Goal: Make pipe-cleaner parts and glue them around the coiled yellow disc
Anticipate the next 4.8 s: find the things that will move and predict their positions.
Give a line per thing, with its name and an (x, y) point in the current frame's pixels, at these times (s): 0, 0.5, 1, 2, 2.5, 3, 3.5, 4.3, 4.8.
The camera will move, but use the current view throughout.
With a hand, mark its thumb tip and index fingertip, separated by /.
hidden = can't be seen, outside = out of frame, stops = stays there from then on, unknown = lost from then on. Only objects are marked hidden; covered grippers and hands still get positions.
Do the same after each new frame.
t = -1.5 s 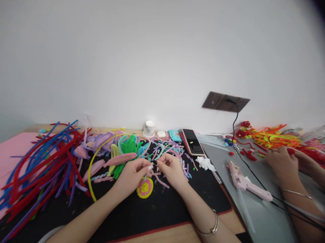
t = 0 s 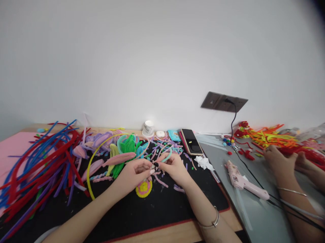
pink and mint twisted pipe cleaners: (154, 166) (153, 164) (153, 165) (154, 171) (153, 164) (154, 168) (154, 169) (154, 171) (153, 175)
left hand: (154, 171)/(153, 170) (149, 169)/(151, 172) (149, 168)/(150, 174) (153, 171)/(149, 176) (150, 166)/(146, 174) (147, 169)/(148, 177) (150, 169)/(149, 176) (154, 171)/(149, 177) (154, 176)/(149, 182)
right hand: (156, 164)/(157, 164) (155, 165)/(157, 164) (154, 166)/(157, 166) (154, 168)/(156, 176) (158, 158)/(160, 164) (155, 163)/(160, 171) (156, 164)/(157, 163) (155, 166)/(158, 172) (155, 170)/(156, 179)

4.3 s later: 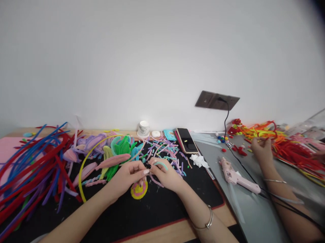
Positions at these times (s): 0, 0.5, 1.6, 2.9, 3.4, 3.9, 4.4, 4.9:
pink and mint twisted pipe cleaners: (149, 171) (147, 176) (151, 175) (150, 175) (147, 171) (152, 163) (147, 169) (147, 170)
left hand: (149, 171)/(144, 178) (148, 177)/(143, 183) (146, 174)/(151, 178) (147, 173)/(149, 178) (145, 169)/(145, 178) (146, 166)/(148, 161) (150, 172)/(150, 173) (150, 172)/(147, 175)
right hand: (150, 166)/(153, 173) (149, 171)/(150, 179) (166, 156)/(163, 162) (157, 177)/(154, 178) (151, 173)/(153, 179) (156, 170)/(158, 172) (150, 181)/(152, 182) (148, 180)/(154, 180)

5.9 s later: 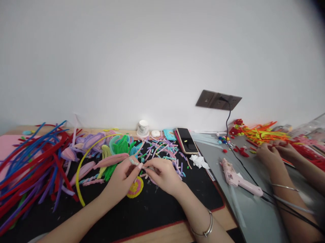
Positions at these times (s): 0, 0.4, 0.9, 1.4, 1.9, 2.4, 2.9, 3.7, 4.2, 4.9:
pink and mint twisted pipe cleaners: (142, 166) (141, 166) (141, 166) (141, 166) (142, 166) (145, 175) (145, 177) (143, 173) (142, 169) (147, 172)
left hand: (142, 164)/(138, 172) (142, 164)/(139, 171) (141, 165)/(139, 174) (144, 164)/(138, 172) (142, 164)/(139, 174) (138, 174)/(144, 180) (137, 175)/(148, 176) (139, 170)/(137, 179) (142, 166)/(133, 174) (145, 167)/(146, 168)
right hand: (146, 169)/(143, 169) (148, 170)/(143, 171) (147, 170)/(142, 171) (147, 171)/(142, 174) (149, 171)/(144, 172) (147, 175)/(147, 174) (148, 176)/(152, 178) (145, 180)/(145, 181) (147, 170)/(146, 176) (145, 179)/(147, 183)

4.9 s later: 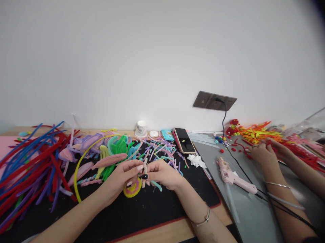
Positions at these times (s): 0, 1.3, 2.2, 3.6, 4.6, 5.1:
left hand: (143, 166)/(144, 168) (146, 170)/(140, 181) (145, 169)/(140, 182) (141, 169)/(138, 176) (144, 171)/(143, 171) (140, 169)/(145, 168)
right hand: (143, 178)/(145, 182) (141, 186)/(143, 191) (140, 186)/(141, 189) (142, 181)/(142, 184) (145, 178)/(146, 181) (151, 166)/(149, 169)

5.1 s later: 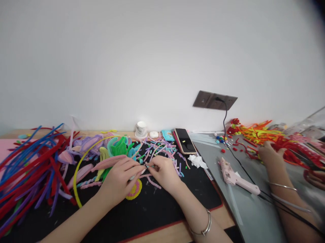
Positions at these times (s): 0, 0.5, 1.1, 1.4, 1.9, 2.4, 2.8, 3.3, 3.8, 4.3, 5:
pink and mint twisted pipe cleaners: (144, 169) (145, 171) (141, 166) (141, 165) (142, 168) (143, 169) (144, 168) (143, 172) (142, 179) (147, 171) (144, 176)
left hand: (140, 171)/(145, 170) (141, 172)/(144, 173) (138, 166)/(140, 170) (140, 166)/(141, 169) (141, 171)/(141, 172) (142, 172)/(143, 171) (142, 170)/(143, 173) (145, 173)/(144, 178) (145, 179)/(143, 186) (146, 176)/(146, 176) (148, 179)/(144, 186)
right hand: (152, 167)/(149, 171) (150, 169)/(147, 174) (151, 164)/(149, 154) (146, 166)/(149, 163) (147, 168)/(150, 171) (149, 166)/(151, 170) (147, 166)/(151, 170) (146, 170)/(148, 172) (145, 178)/(147, 174) (146, 166)/(150, 170) (146, 176)/(143, 178)

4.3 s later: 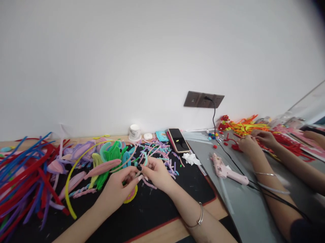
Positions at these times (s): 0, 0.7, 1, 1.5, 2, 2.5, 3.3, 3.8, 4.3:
left hand: (140, 177)/(140, 177) (141, 180)/(138, 187) (142, 178)/(140, 179) (140, 175)/(137, 188) (142, 179)/(141, 184) (139, 174)/(137, 188) (138, 175)/(137, 182) (143, 177)/(141, 182) (139, 173)/(137, 183)
right hand: (139, 168)/(144, 171) (139, 177)/(137, 180) (140, 170)/(143, 175) (140, 171)/(141, 172) (140, 171)/(143, 173) (142, 172)/(139, 172) (139, 171)/(142, 171) (141, 170)/(143, 174) (141, 171)/(142, 171)

